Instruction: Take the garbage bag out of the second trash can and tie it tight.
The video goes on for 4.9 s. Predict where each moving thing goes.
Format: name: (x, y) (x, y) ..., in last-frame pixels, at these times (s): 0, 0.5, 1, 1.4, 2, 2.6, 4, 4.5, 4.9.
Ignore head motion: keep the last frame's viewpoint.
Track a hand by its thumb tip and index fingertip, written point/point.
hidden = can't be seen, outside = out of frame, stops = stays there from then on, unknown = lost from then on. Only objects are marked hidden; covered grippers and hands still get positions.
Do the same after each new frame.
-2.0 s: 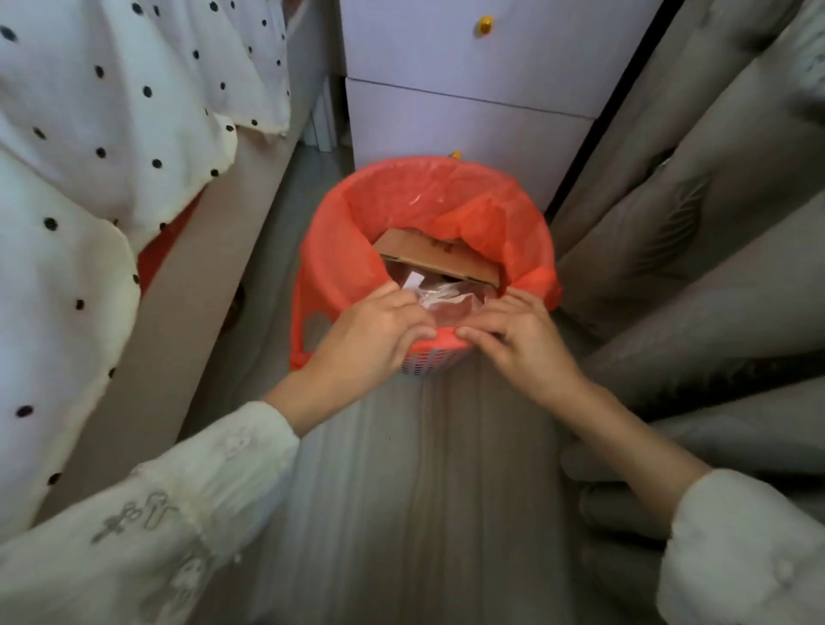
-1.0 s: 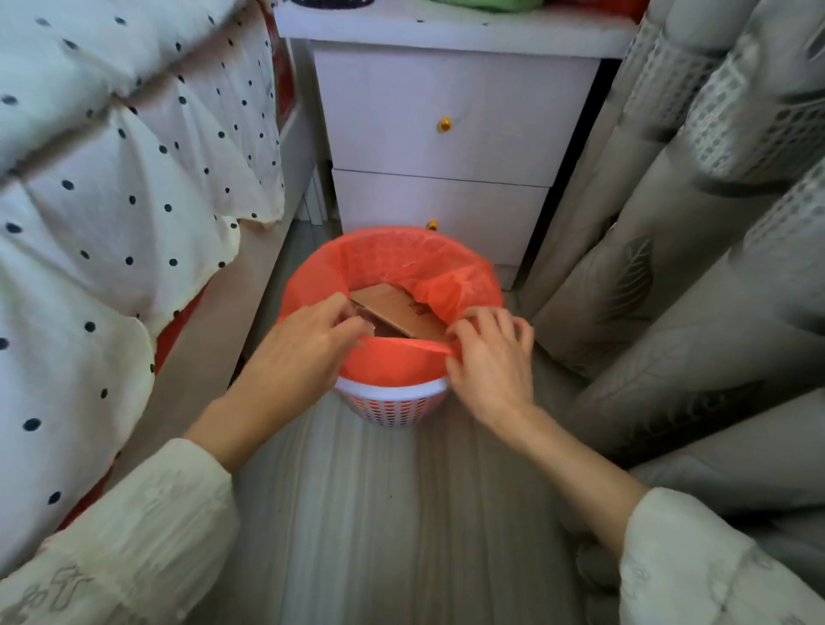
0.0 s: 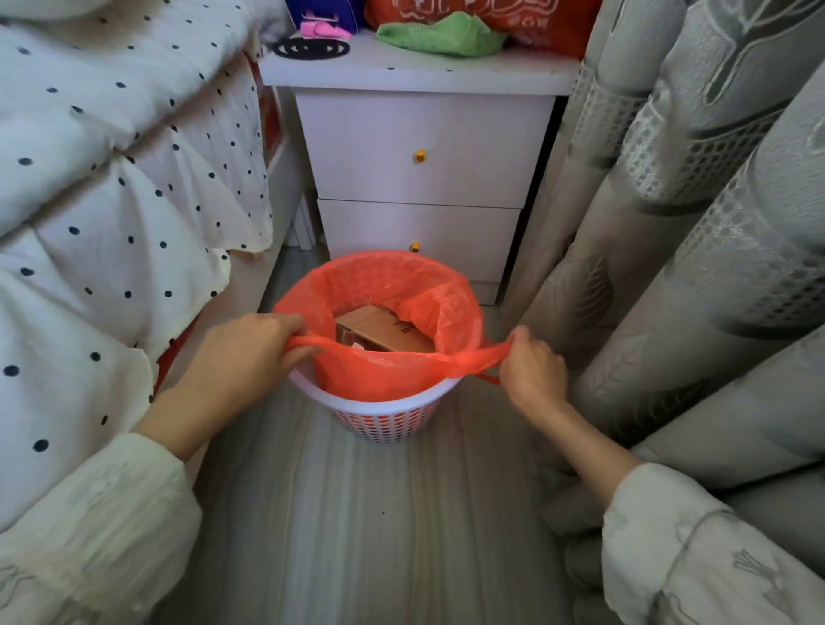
red plastic garbage bag: (384, 330) (383, 321) (388, 321) (389, 323) (389, 317) (387, 245) (364, 318) (383, 332) (389, 349)
left hand: (317, 342)/(299, 338) (243, 299)/(267, 285) (287, 244)/(303, 235) (305, 224)/(316, 209) (278, 198)/(283, 191) (300, 134)/(295, 118) (306, 257)/(308, 264) (320, 255)/(328, 258) (301, 275)/(324, 294)
right hand: (514, 351)/(516, 341) (504, 256)/(506, 245) (490, 208)/(480, 207) (464, 146)/(465, 134) (443, 214)/(457, 236) (467, 57)/(457, 45) (481, 218)/(451, 237) (413, 254)/(435, 242) (450, 253)/(429, 271)

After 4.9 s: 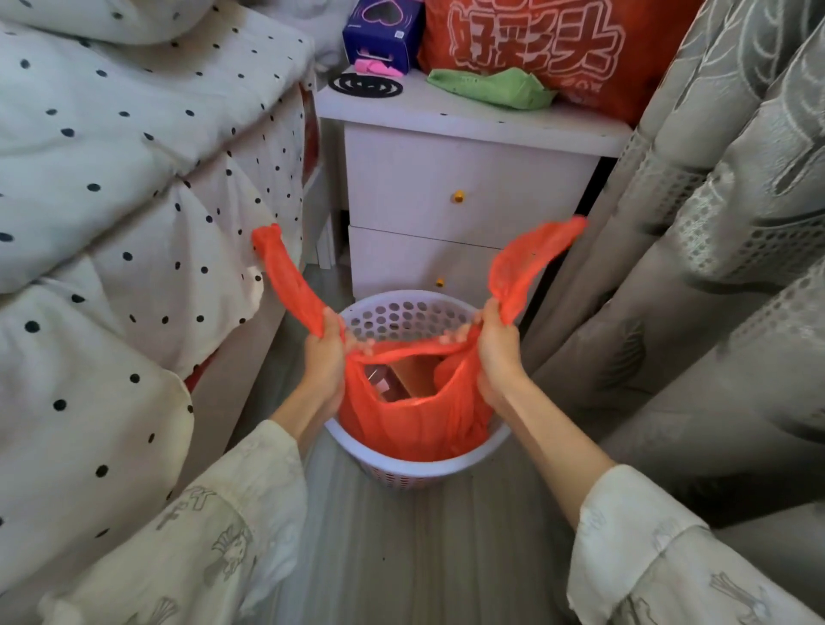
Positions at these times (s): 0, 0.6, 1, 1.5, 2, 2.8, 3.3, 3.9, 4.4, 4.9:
red plastic garbage bag: (415, 393) (423, 324) (406, 351) outside outside (402, 612) (410, 542) (425, 531) (420, 541) (426, 552)
left hand: (332, 307)/(354, 329) (324, 75)/(352, 122) outside (398, 306)/(334, 379) (383, 415)/(352, 474) (357, 441)/(345, 476) (389, 371)/(382, 391) (359, 378)/(383, 399) (406, 424)/(409, 420) (417, 417)/(411, 404)
right hand: (485, 300)/(465, 318) (558, 120)/(537, 153) outside (550, 300)/(550, 396) (489, 422)/(489, 502) (464, 442)/(452, 478) (465, 373)/(448, 399) (486, 404)/(484, 422) (487, 419)/(479, 424) (474, 432)/(468, 448)

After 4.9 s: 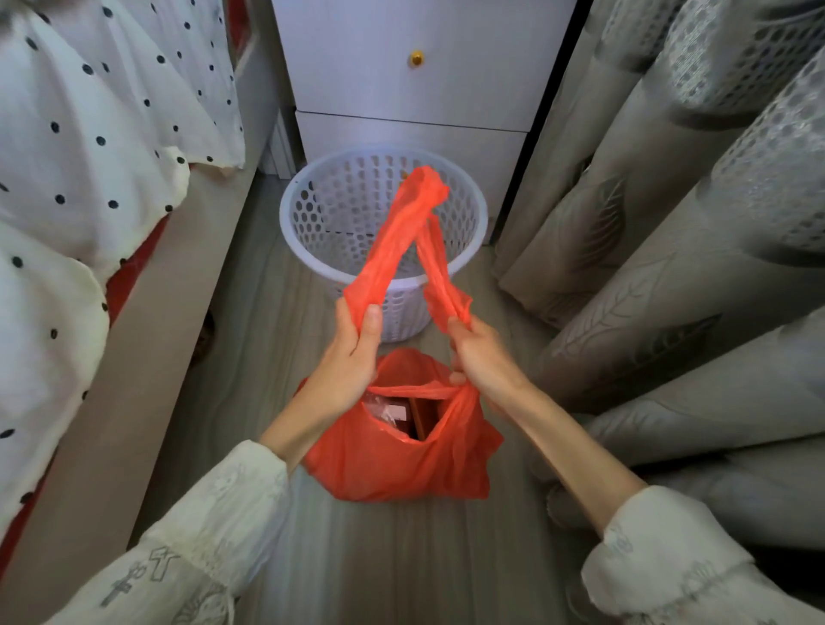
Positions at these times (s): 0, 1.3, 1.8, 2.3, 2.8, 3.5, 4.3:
red plastic garbage bag: (400, 428) (395, 429) (391, 427) (387, 431) (385, 443) (386, 438) (383, 431)
left hand: (378, 300)/(376, 293) (421, 359)/(410, 361) (390, 297)/(417, 300) (273, 305)/(297, 316) (262, 335)/(278, 319) (304, 314)/(323, 336) (311, 332)/(326, 355)
right hand: (444, 316)/(437, 330) (451, 331)/(443, 342) (424, 328)/(419, 323) (519, 319)/(514, 351) (541, 338)/(539, 371) (478, 361)/(485, 366) (451, 336)/(446, 378)

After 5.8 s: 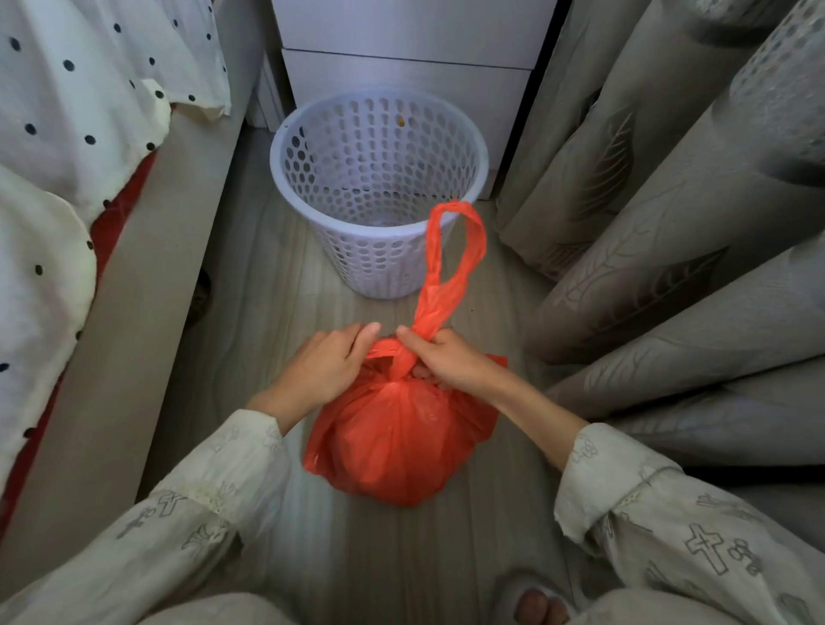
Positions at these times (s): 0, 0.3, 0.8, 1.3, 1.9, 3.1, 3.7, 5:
red plastic garbage bag: (400, 423) (398, 398) (406, 402) (408, 404) (409, 407) (404, 410) (396, 410) (386, 380)
left hand: (378, 326)/(367, 353) (396, 288)/(364, 330) (430, 383)/(382, 389) (408, 358)/(419, 336) (420, 362)/(420, 360) (407, 352)/(393, 359) (397, 341)/(392, 342) (386, 310)/(383, 324)
right hand: (397, 324)/(411, 364) (423, 312)/(422, 335) (428, 321)/(417, 338) (433, 325)/(421, 342) (420, 368)/(423, 363) (412, 356)/(406, 340) (398, 347)/(401, 343) (408, 334)/(408, 331)

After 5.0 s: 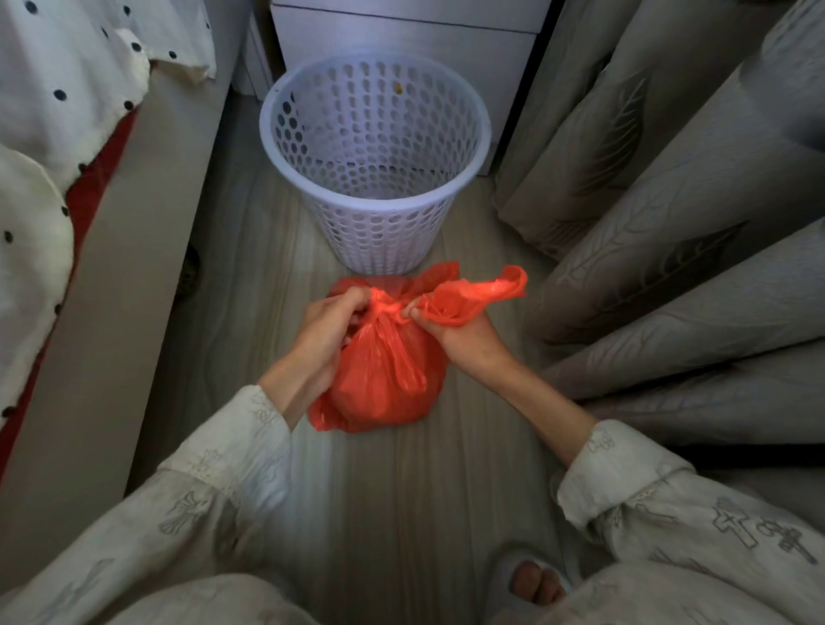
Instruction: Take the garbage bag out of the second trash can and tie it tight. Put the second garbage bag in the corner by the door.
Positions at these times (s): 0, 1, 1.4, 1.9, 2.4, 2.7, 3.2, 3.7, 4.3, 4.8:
red plastic garbage bag: (384, 358) (361, 367) (367, 370) (435, 515) hidden hidden hidden hidden hidden hidden
left hand: (385, 287)/(381, 302) (307, 286)/(307, 302) (350, 337)/(340, 340) unknown
right hand: (407, 312)/(407, 309) (382, 313)/(389, 329) (404, 321)/(394, 322) (438, 352)/(425, 347) unknown

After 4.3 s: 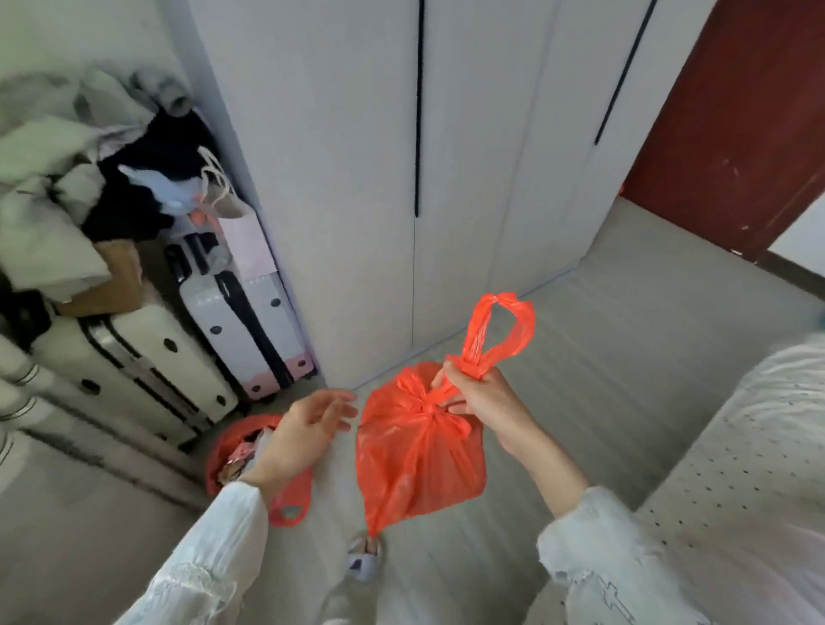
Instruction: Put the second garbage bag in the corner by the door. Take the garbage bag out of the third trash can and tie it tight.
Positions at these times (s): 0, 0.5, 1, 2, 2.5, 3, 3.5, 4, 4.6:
red plastic garbage bag: (419, 445) (530, 259) (667, 205) (766, 125) (705, 111) (635, 120) (586, 172) (587, 181) (587, 181)
left hand: (338, 398)/(358, 401) (491, 222)/(502, 226) (622, 173)/(635, 171) (729, 112)/(742, 108) (682, 107)/(692, 101) (626, 118)/(631, 114) (593, 164)/(593, 163) (598, 163)/(599, 162) (655, 123)/(655, 118)
right hand: (442, 359)/(434, 385) (578, 219)/(566, 224) (700, 170)/(691, 172) (782, 102)/(777, 106) (712, 96)/(712, 96) (641, 110)/(642, 113) (592, 162)/(590, 167) (598, 160)/(595, 160) (646, 110)/(647, 114)

